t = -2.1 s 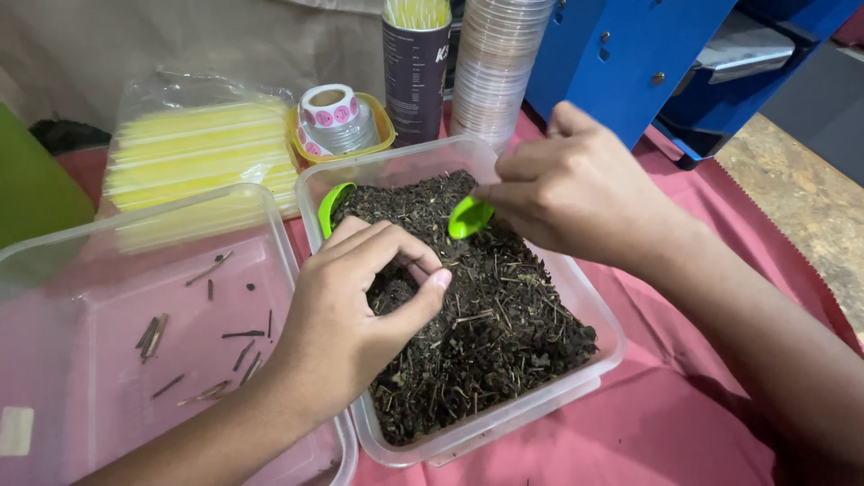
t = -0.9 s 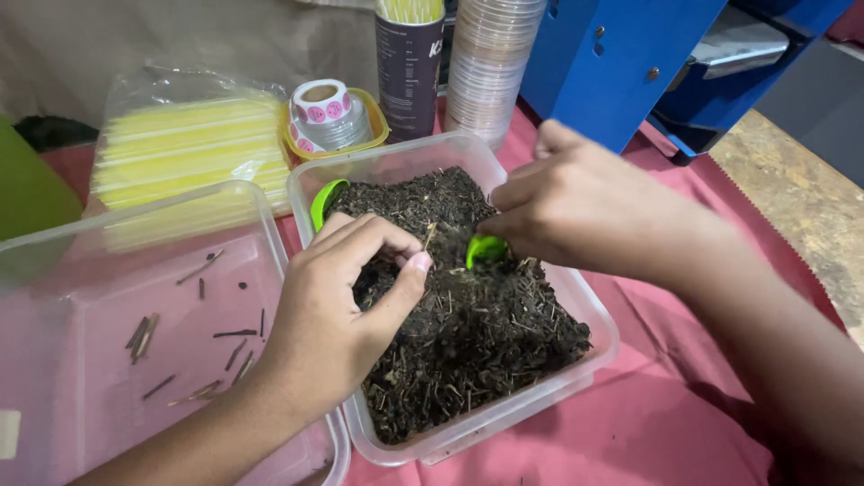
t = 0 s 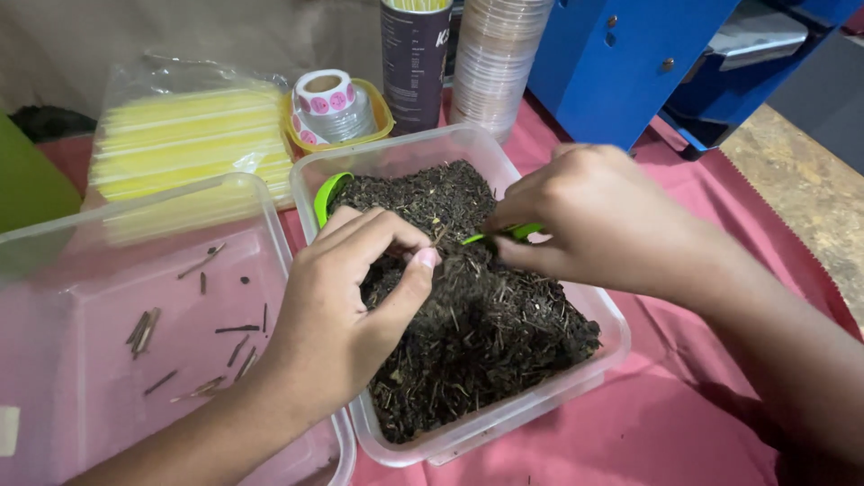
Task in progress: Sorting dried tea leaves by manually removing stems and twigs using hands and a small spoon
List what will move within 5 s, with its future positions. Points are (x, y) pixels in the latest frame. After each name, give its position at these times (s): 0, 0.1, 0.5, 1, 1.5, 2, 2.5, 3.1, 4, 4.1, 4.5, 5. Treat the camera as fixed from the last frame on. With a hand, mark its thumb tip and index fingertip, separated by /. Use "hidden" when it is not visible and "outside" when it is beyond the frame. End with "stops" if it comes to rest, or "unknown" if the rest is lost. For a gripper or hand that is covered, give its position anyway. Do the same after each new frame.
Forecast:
small green plastic spoon: (505, 234) (487, 238) (483, 278) (530, 286) (491, 218) (492, 235) (471, 254) (500, 225) (503, 230) (506, 243) (526, 214) (526, 214)
thin brown tea stem: (436, 239) hidden hidden hidden hidden (450, 249) (453, 256) (452, 275) (446, 247) (454, 258) (452, 287) (453, 281)
left hand: (427, 255)/(426, 266) (427, 256)/(426, 267) (428, 256)/(425, 267) (433, 256)/(430, 266) (452, 282)/(427, 285) (445, 271)/(439, 277) (447, 275)/(430, 282) (456, 283)/(421, 293) (444, 269)/(438, 274) (451, 276)/(434, 283) (458, 289)/(417, 302) (452, 291)/(416, 297)
right hand: (492, 251)/(485, 234) (505, 255)/(497, 240) (503, 258)/(535, 277) (525, 282)/(572, 271) (477, 208)/(534, 218) (498, 239)/(486, 235) (478, 237)/(508, 249) (504, 227)/(500, 220) (501, 231)/(521, 230) (507, 243)/(509, 237) (480, 213)/(487, 199) (468, 274)/(476, 275)

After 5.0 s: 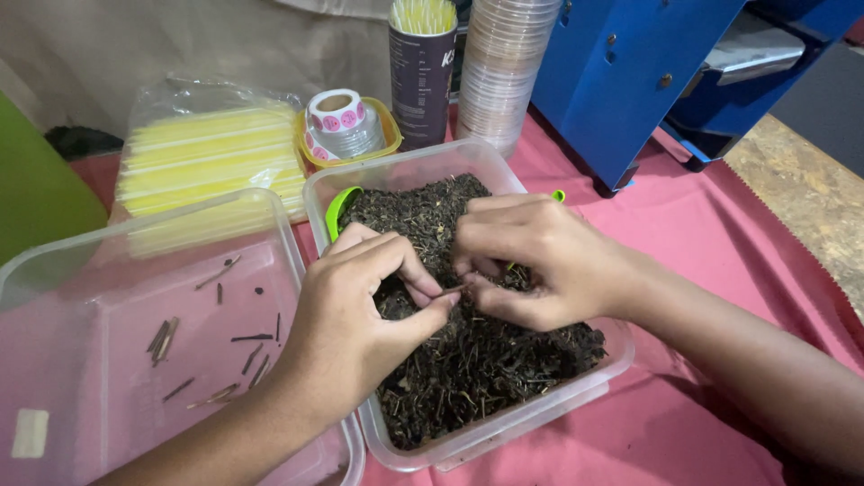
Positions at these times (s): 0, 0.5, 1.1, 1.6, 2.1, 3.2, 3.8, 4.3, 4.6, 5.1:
thin brown tea stem: (455, 289) (469, 296) (484, 287) (482, 285) (477, 281) (482, 285) (482, 284) (481, 293) stops
left hand: (455, 299)/(421, 304) (466, 304)/(431, 311) (472, 292)/(463, 295) (467, 289)/(464, 289) (456, 288)/(456, 284) (458, 293)/(458, 292) (457, 290)/(454, 295) (465, 302)/(458, 299) (464, 299)/(462, 301) (470, 297)/(464, 304)
right hand: (469, 282)/(476, 283) (483, 295)/(491, 300) (498, 283)/(507, 297) (497, 288)/(506, 299) (495, 293)/(497, 290) (496, 295)/(503, 289) (501, 295)/(501, 290) (497, 294)/(506, 294) (496, 298)/(504, 292) (502, 293)/(503, 283)

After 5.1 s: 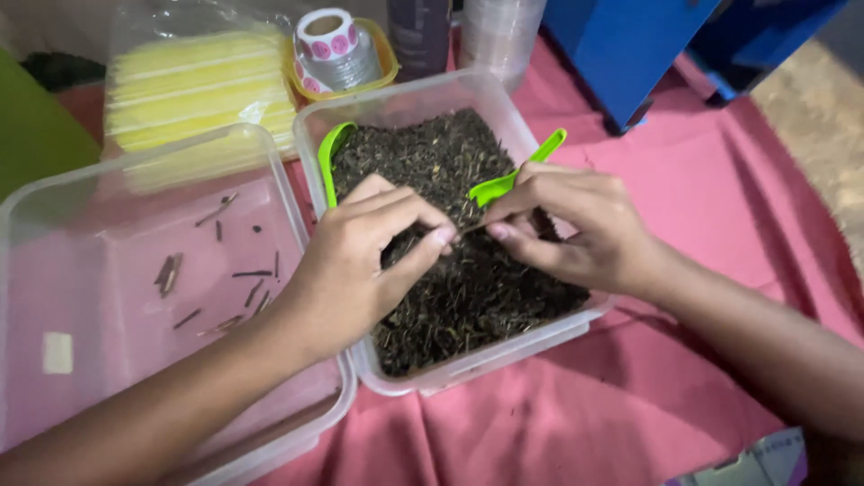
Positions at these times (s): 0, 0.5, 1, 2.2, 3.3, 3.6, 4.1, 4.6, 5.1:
small green plastic spoon: (517, 174) (517, 174) (517, 174) (517, 174) (512, 189) (500, 187) (499, 189) (509, 177) (518, 178)
thin brown tea stem: (470, 229) (479, 229) (473, 227) (196, 294) hidden hidden hidden hidden hidden
left hand: (452, 234)/(448, 241) (459, 240)/(450, 237) (464, 235)/(445, 225) (185, 313)/(151, 316) (422, 229)/(421, 210) (463, 160)/(458, 152) (455, 157)/(453, 157) (485, 192)/(474, 177) (500, 255)/(496, 244)
right hand: (486, 231)/(488, 221) (504, 228)/(490, 201) (490, 227)/(482, 222) (224, 282)/(226, 273) (521, 182)/(541, 162) (517, 156)/(545, 170) (519, 180)/(526, 173) (525, 163)/(523, 160) (524, 167)/(525, 163)

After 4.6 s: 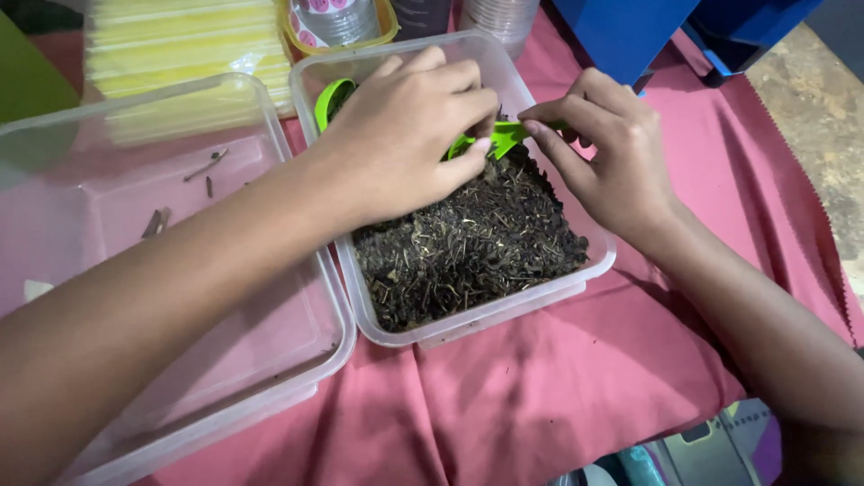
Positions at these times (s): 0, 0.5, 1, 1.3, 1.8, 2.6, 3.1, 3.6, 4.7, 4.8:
small green plastic spoon: (509, 135) (514, 138) (510, 140) (509, 137) (496, 127) (501, 143) (495, 118) (475, 101) (460, 153) (459, 142)
thin pale tea stem: hidden hidden hidden (515, 178) (453, 132) (494, 166) hidden hidden (435, 123) (439, 125)
left hand: (485, 148)/(474, 133) (497, 213)/(493, 203) (507, 220)/(500, 217) (505, 173)/(496, 174) (446, 94)/(452, 136) (481, 170)/(474, 162) (421, 115)/(414, 139) (399, 85)/(398, 142) (425, 134)/(412, 126) (428, 137)/(418, 132)
right hand: (526, 120)/(523, 118) (524, 125)/(525, 123) (527, 127)/(528, 126) (529, 121)/(530, 121) (532, 122)/(535, 98) (525, 128)/(542, 126) (529, 81)/(551, 103) (523, 78)/(511, 84) (455, 117)/(499, 130) (466, 104)/(487, 110)

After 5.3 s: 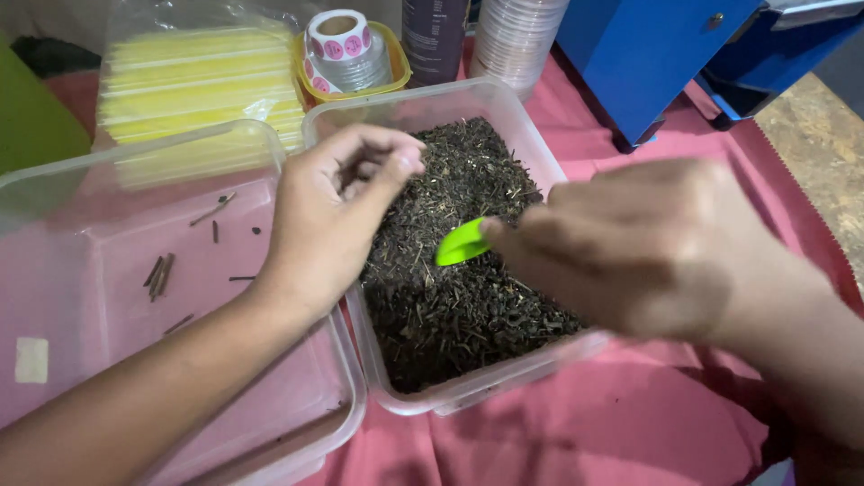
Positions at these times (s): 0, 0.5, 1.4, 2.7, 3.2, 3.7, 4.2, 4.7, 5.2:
small green plastic spoon: (467, 240) (432, 254) (403, 230) (473, 263) (442, 313) (469, 223) (438, 312) (476, 210) (504, 159)
left hand: (413, 158)/(422, 154) (364, 131)/(371, 142) (331, 116)/(354, 165) (336, 119)/(362, 160) (345, 126)/(361, 159) (350, 126)/(367, 159) (354, 129)/(370, 158) (356, 127)/(370, 169) (360, 126)/(373, 171)
right hand: (490, 239)/(570, 279) (455, 253)/(500, 271) (519, 218)/(413, 212) (524, 248)/(448, 256) (481, 309)/(415, 323) (505, 203)/(460, 223) (472, 307)/(418, 301) (506, 197)/(466, 187) (547, 133)/(547, 145)

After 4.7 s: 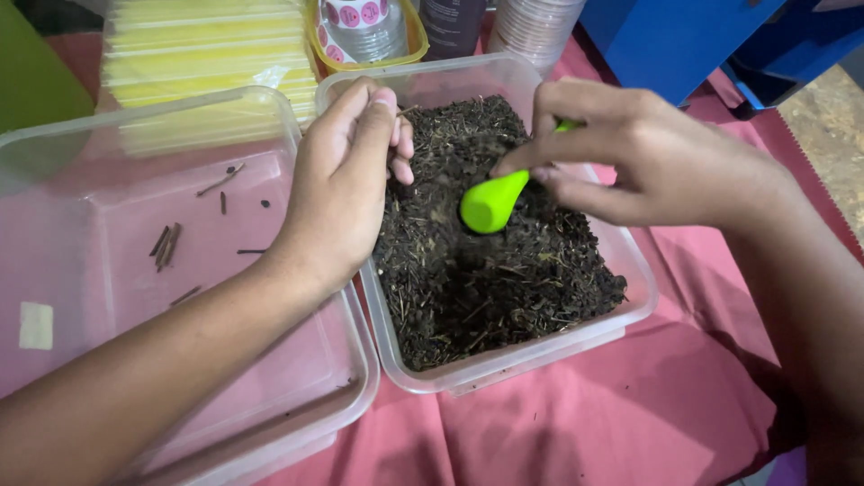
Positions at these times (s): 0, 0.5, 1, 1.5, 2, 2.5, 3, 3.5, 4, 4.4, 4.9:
small green plastic spoon: (506, 189) (534, 137) (492, 180) (573, 179) (513, 174) (609, 212) (590, 247) (549, 180) (576, 202) (573, 232) (565, 193)
right hand: (540, 175)/(497, 165) (583, 110)/(581, 124) (525, 157)/(535, 165) (586, 142)/(631, 151) (525, 137)/(577, 166) (635, 164)/(706, 203) (575, 240)/(599, 252) (529, 161)/(566, 160) (602, 177)/(621, 181) (571, 226)/(616, 234) (562, 188)/(561, 197)

